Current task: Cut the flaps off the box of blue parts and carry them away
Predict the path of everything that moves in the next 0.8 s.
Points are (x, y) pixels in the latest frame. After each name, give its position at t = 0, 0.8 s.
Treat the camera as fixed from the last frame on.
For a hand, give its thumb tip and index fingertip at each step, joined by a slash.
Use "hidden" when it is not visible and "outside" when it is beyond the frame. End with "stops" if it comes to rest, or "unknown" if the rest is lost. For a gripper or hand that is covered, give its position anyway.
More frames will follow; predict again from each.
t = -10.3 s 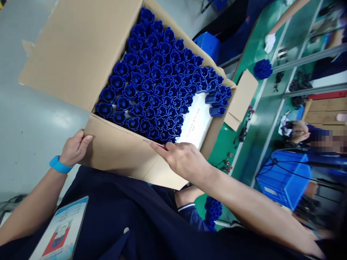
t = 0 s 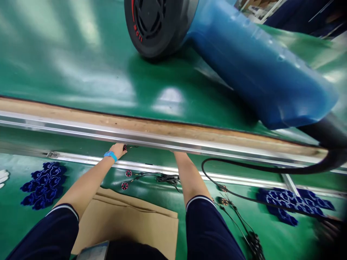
black cable with round red ends: (129, 147) (158, 207)
left hand: (127, 151)/(124, 147) (123, 179)/(122, 167)
right hand: (164, 140)/(166, 138) (178, 195)/(173, 202)

